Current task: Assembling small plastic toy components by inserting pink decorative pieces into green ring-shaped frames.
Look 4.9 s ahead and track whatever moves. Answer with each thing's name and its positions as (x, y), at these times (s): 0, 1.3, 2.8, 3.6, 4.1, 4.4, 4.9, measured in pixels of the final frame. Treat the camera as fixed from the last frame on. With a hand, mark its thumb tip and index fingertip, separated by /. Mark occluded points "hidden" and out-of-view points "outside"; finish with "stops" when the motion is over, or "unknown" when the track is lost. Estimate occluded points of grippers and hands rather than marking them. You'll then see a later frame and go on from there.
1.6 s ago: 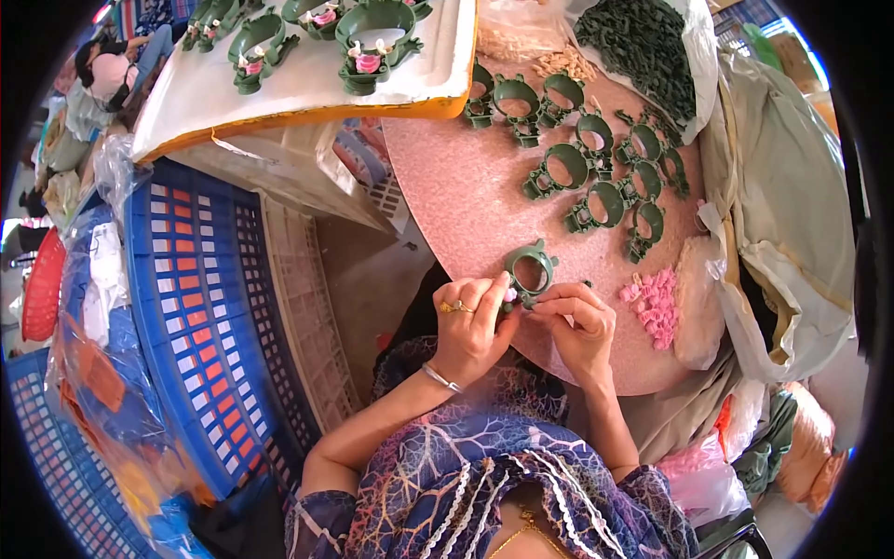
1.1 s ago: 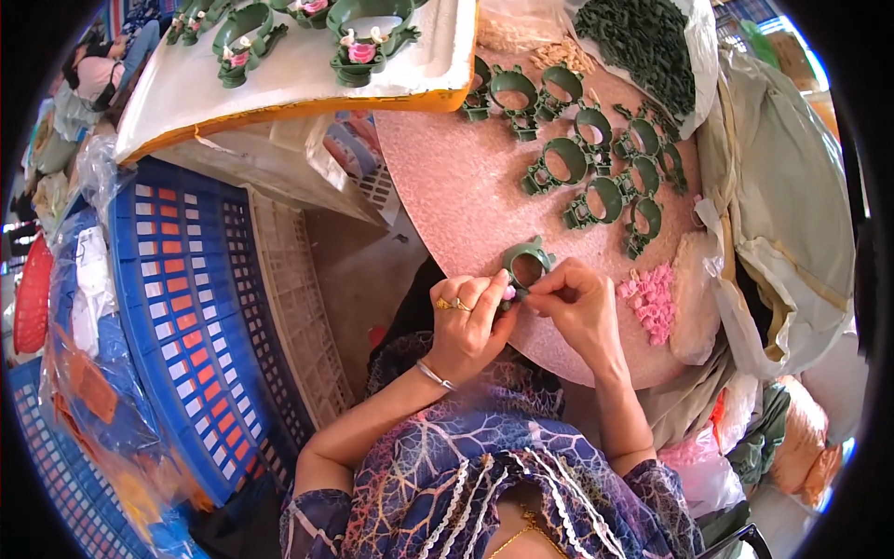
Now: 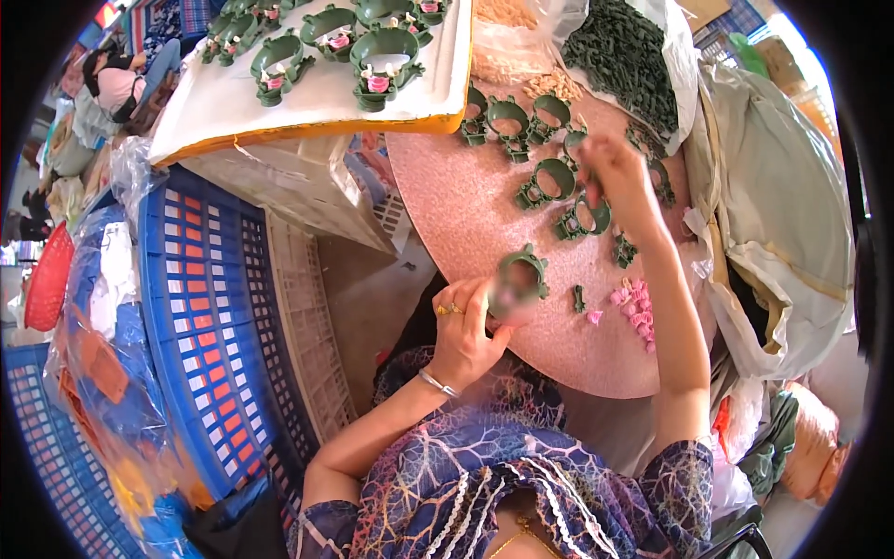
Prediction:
green ring-shaped toy frame: (518, 281) (526, 279) (460, 222) (185, 73) (189, 64) hidden hidden
left hand: (518, 320)/(496, 277) (518, 309)/(508, 280) (434, 248)/(457, 229) (170, 87)/(188, 81) (214, 60)/(198, 84) (223, 58)/(205, 46) (498, 265)/(498, 232)
right hand: (582, 144)/(577, 153) (522, 284)/(536, 270) (555, 331)/(562, 328) (531, 341)/(535, 340) (532, 343)/(537, 342) (522, 346)/(529, 341) (648, 282)/(653, 270)

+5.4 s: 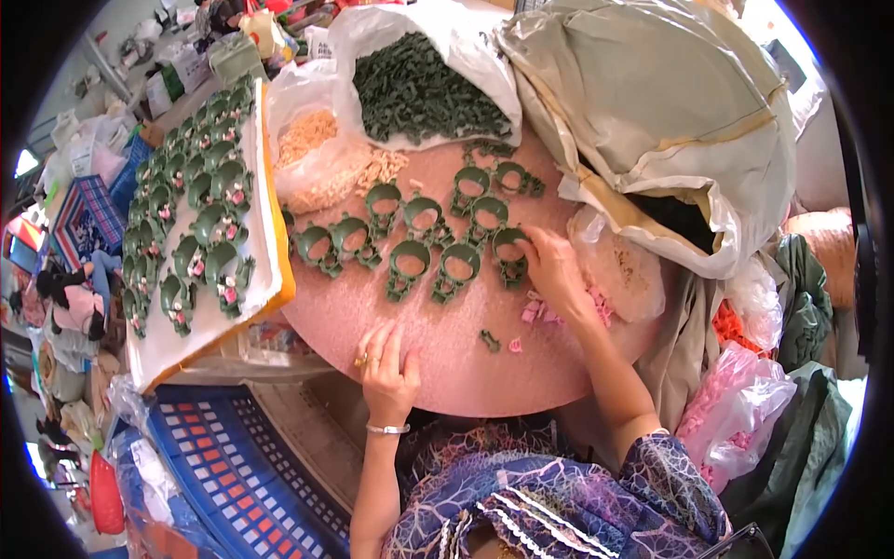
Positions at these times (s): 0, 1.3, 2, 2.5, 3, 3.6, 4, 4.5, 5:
green ring-shaped toy frame: (510, 256) (434, 359) (434, 356) (448, 361) (449, 364) (428, 360) (425, 360) (433, 357) (437, 358)
small pink decorative piece: (515, 345) (464, 377) (434, 378) (447, 383) (449, 385) (426, 378) (426, 378) (433, 377) (437, 375)
left hand: (412, 348)/(399, 328) (452, 388)/(419, 372) (448, 391)/(418, 376) (457, 397)/(431, 378) (458, 398)/(434, 381) (439, 391)/(413, 376) (446, 394)/(410, 377) (446, 393)/(414, 377) (447, 391)/(422, 375)
right hand: (525, 242)/(525, 227) (474, 381)/(466, 368) (454, 391)/(458, 374) (466, 386)/(464, 379) (469, 383)/(464, 377) (497, 335)/(495, 326) (556, 296)/(554, 292) (541, 297)/(540, 290) (496, 334)/(493, 325)

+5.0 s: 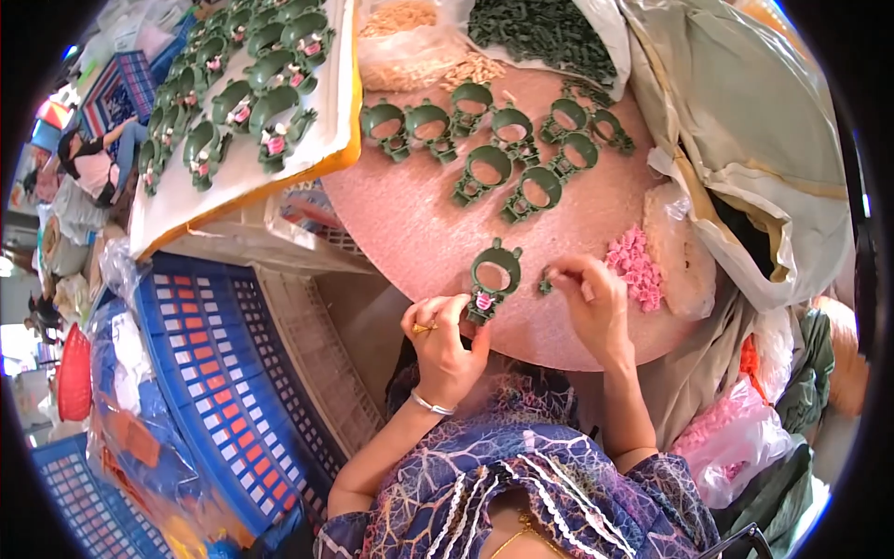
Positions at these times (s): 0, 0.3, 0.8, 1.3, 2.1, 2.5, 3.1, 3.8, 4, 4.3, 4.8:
green ring-shaped toy frame: (490, 281) (501, 281) (501, 282) (501, 282) (511, 292) (493, 277) (495, 277) (499, 281) (512, 287) (511, 289) (513, 295)
small pink decorative piece: (483, 300) (489, 304) (490, 308) (495, 313) (486, 304) (482, 299) (483, 297) (488, 300) (499, 307) (500, 310) (501, 316)
left hand: (483, 322)/(467, 296) (486, 323)/(477, 302) (486, 325)/(478, 308) (487, 326)/(485, 315) (494, 337)/(490, 332) (485, 319)/(474, 301) (483, 316)/(462, 289) (488, 318)/(468, 291) (495, 326)/(480, 301) (497, 328)/(477, 304) (499, 332)/(481, 308)
right hand: (557, 277)/(557, 266) (516, 312)/(513, 305) (514, 315)/(508, 299) (517, 310)/(512, 292) (499, 320)/(526, 255) (511, 256)/(535, 189) (523, 91)/(515, 86) (517, 292)/(516, 285) (512, 304)/(509, 297) (508, 308)/(507, 294) (521, 311)/(509, 303)

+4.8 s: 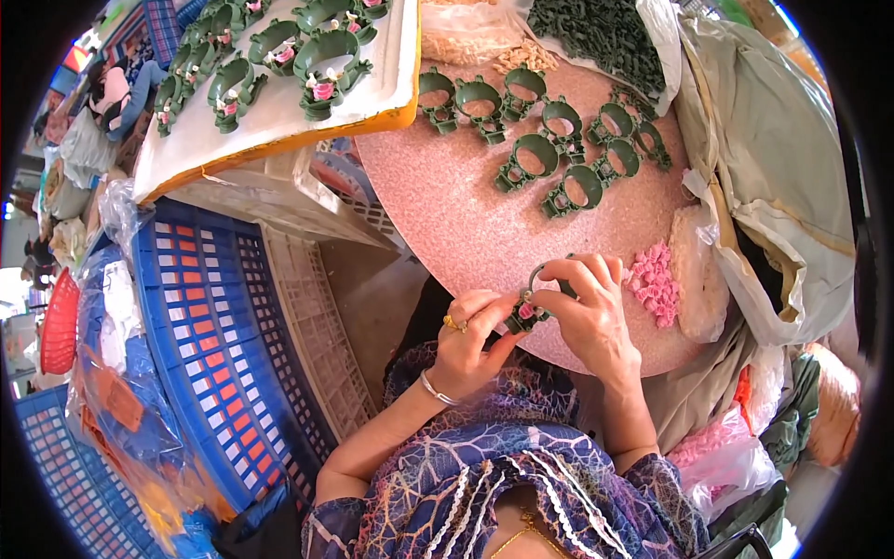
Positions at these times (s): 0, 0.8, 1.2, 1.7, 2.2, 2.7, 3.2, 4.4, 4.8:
green ring-shaped toy frame: (542, 291) (530, 279) (506, 322) (489, 318) (496, 306) (506, 290) (511, 292) (524, 291) (524, 284)
small pink decorative piece: (527, 310) (508, 329) (499, 338) (485, 331) (490, 318) (494, 309) (499, 311) (509, 309) (506, 306)
small dark green toy limb: (574, 278) (574, 278) (574, 278) (574, 278) (574, 278) (574, 278) (579, 272) (529, 316) hidden
left hand: (519, 326)/(509, 299) (499, 325)/(519, 306) (474, 339)/(493, 320) (460, 335)/(470, 323) (498, 332)/(482, 300) (497, 323)/(484, 294) (509, 333)/(486, 292) (506, 325)/(510, 307) (510, 325)/(511, 307)
right hand: (548, 308)/(538, 298) (561, 302)/(562, 281) (501, 328)/(489, 306) (495, 310)/(485, 295) (496, 299)/(497, 280) (606, 213)/(598, 199) (574, 289)/(588, 251) (535, 322)/(540, 318) (538, 307)/(537, 303)

